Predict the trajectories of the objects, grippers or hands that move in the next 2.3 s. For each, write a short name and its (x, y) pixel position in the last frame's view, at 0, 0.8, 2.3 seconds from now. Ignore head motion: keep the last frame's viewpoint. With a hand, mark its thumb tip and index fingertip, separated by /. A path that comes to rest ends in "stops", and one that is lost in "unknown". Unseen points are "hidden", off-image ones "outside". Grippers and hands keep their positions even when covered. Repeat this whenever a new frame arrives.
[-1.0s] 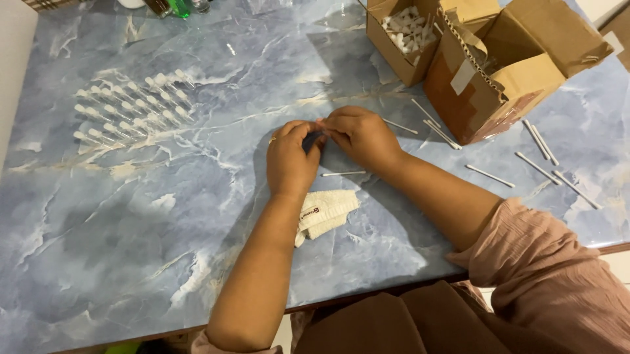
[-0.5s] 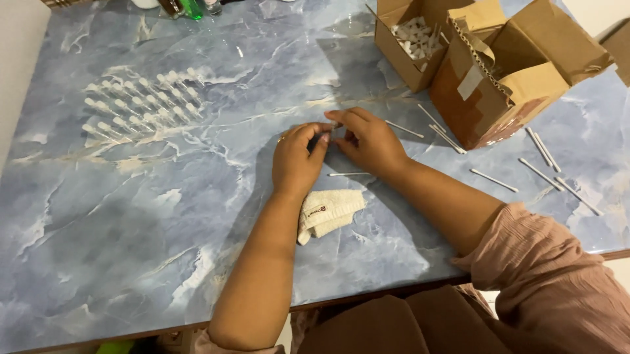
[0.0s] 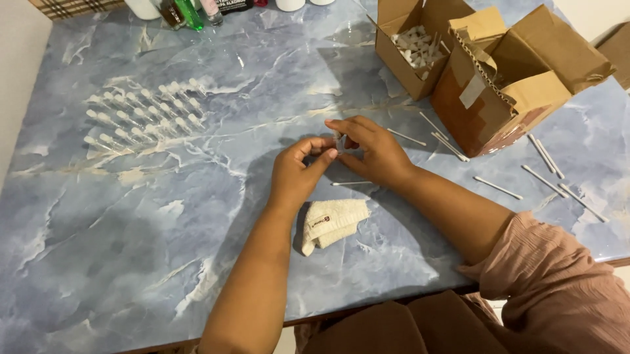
small clear vial: (341, 143) (352, 128) (339, 119)
left hand: (337, 152)/(335, 143) (334, 152)/(341, 144) (330, 145)/(329, 126)
right hand: (336, 154)/(329, 125) (344, 143)/(348, 110) (338, 131)/(333, 101)

